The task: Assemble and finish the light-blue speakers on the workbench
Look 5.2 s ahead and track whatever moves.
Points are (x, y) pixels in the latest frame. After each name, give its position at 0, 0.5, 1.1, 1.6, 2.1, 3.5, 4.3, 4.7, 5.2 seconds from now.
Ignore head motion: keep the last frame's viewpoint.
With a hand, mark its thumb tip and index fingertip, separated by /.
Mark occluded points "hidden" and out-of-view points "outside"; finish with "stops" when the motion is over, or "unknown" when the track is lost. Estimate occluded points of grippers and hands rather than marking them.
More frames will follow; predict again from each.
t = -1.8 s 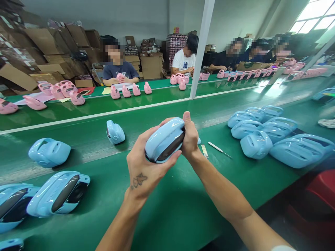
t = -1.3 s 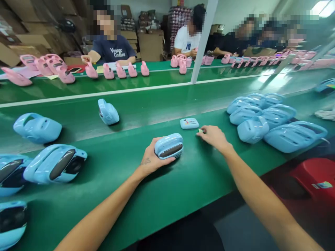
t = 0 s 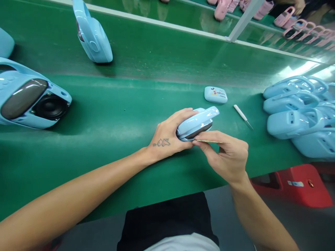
blade wrapped in yellowish tape: (209, 142) (207, 142) (205, 148) (213, 144) (214, 145) (226, 153) (208, 145) (250, 135) (218, 118)
left hand: (197, 145)/(198, 113) (198, 144)/(199, 112) (198, 144)/(199, 114) (201, 144)/(199, 113) (203, 145)/(201, 113) (202, 143)/(200, 113) (201, 143)/(200, 114) (195, 141)/(197, 112) (203, 151)/(201, 121)
right hand: (196, 140)/(193, 143) (197, 139)/(192, 145) (200, 141)/(193, 150) (197, 141)/(194, 147) (196, 140)/(193, 146) (206, 149)/(205, 154) (196, 141)/(194, 147) (228, 136)/(229, 141) (215, 121)/(227, 107)

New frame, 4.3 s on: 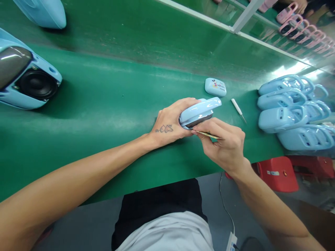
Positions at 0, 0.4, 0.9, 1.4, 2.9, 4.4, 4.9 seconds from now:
light-blue Mickey speaker with handle: (198, 113) (199, 113) (199, 120) (188, 102) (209, 96) (191, 112) (192, 110)
blade wrapped in yellowish tape: (207, 135) (248, 125) (216, 111) (222, 110) (222, 110) (211, 111) (214, 113)
left hand: (199, 133)/(201, 104) (195, 130)/(199, 101) (202, 139)/(201, 111) (189, 104)/(183, 87) (221, 117)/(211, 78) (190, 132)/(193, 99) (199, 128)/(194, 100)
right hand: (196, 130)/(193, 136) (228, 124)/(228, 130) (212, 113)/(224, 101) (180, 121)/(190, 97) (206, 122)/(201, 99) (213, 114)/(211, 108) (216, 117)/(213, 113)

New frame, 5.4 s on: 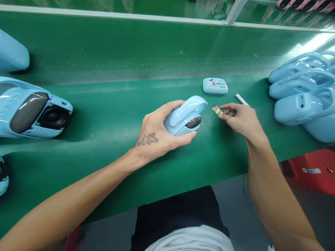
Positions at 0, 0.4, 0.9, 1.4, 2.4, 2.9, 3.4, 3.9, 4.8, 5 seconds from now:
light-blue Mickey speaker with handle: (185, 116) (190, 132) (192, 132) stops
blade wrapped in yellowish tape: (218, 112) (243, 137) (216, 160) (213, 159) (202, 161) (201, 164) (209, 161) (207, 159) (195, 158) (213, 158)
left hand: (197, 136)/(189, 107) (195, 153)/(193, 125) (200, 157)/(197, 128) (201, 158)/(198, 125) (201, 158)/(198, 125) (201, 156)/(200, 126) (203, 160)/(200, 126) (205, 161)/(201, 126) (201, 157)/(200, 126) (204, 161)/(199, 124)
right hand: (218, 114)/(218, 111) (224, 139)/(231, 137) (195, 157)/(191, 162) (195, 154)/(189, 162) (195, 154)/(187, 166) (196, 156)/(186, 167) (192, 158)/(188, 167) (192, 155)/(187, 165) (194, 154)/(189, 165) (194, 154)/(192, 161)

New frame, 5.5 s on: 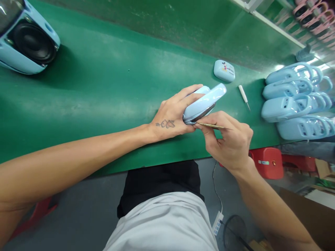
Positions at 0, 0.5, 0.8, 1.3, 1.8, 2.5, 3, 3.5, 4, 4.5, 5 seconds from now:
light-blue Mickey speaker with handle: (203, 105) (198, 97) (194, 96) (195, 96) (194, 97) (192, 95) (205, 91) (204, 86) (207, 87) (205, 86) (200, 95)
blade wrapped in yellowish tape: (213, 126) (236, 101) (232, 102) (227, 102) (227, 102) (227, 102) (227, 102) (227, 102) (227, 102) (225, 102) (247, 90)
left hand: (206, 130)/(211, 97) (195, 119)/(199, 85) (189, 116)/(195, 84) (182, 54)/(190, 85) (180, 55)/(187, 85) (178, 59)/(189, 84) (215, 107)/(202, 66) (211, 102)/(204, 63) (217, 103)/(215, 56) (204, 105)/(206, 71) (198, 110)/(203, 82)
right hand: (202, 123)/(197, 130) (225, 106)/(232, 100) (208, 110)/(226, 76) (184, 113)/(199, 87) (188, 111)/(200, 85) (225, 79)/(197, 87) (240, 78)/(213, 84) (231, 75)/(212, 79) (228, 79)/(211, 79) (223, 99)/(226, 100) (236, 93)/(236, 96)

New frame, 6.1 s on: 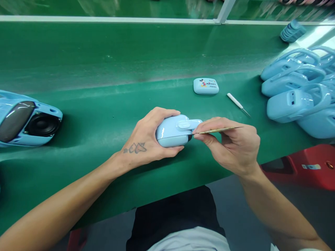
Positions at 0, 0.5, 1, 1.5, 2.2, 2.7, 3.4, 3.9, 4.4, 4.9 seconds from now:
blade wrapped in yellowish tape: (216, 130) (212, 138) (208, 138) (218, 137) (224, 140) (212, 141) (211, 138) (212, 139) (212, 143) (213, 140)
left hand: (182, 147)/(180, 117) (182, 147)/(181, 117) (187, 150)/(182, 118) (190, 145)/(183, 120) (191, 151)/(186, 119) (186, 149)/(182, 118) (182, 147)/(181, 119) stops
right hand: (192, 135)/(195, 138) (194, 135)/(194, 145) (190, 137)/(191, 147) (193, 137)/(193, 146) (201, 140)/(200, 140) (194, 138)/(194, 142) (192, 137)/(191, 142) (193, 138)/(192, 143) (194, 141)/(195, 143) (192, 139)/(191, 143)

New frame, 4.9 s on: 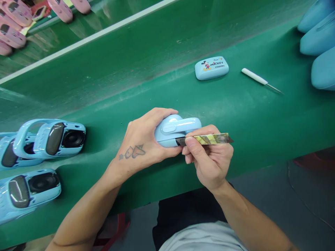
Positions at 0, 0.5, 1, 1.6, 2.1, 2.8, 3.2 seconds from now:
light-blue Mickey speaker with handle: (176, 130) (175, 130) (179, 125) (167, 126) (164, 122) (158, 126) (159, 133)
blade wrapped in yellowish tape: (208, 139) (208, 140) (251, 91) (235, 96) stops
white-handled awl: (260, 80) (260, 80) (260, 80) (260, 80) (255, 78) (261, 68) hidden
left hand: (182, 145)/(178, 116) (183, 145)/(178, 117) (183, 152)/(170, 109) (170, 147)/(156, 115) (165, 135)/(156, 110) (151, 122)/(153, 97) (166, 139)/(169, 119)
right hand: (187, 139)/(187, 144) (194, 134)/(193, 142) (233, 100)/(238, 105) (231, 101)/(238, 99) (260, 85)/(255, 78) (257, 74)/(253, 78) (204, 126)/(197, 119)

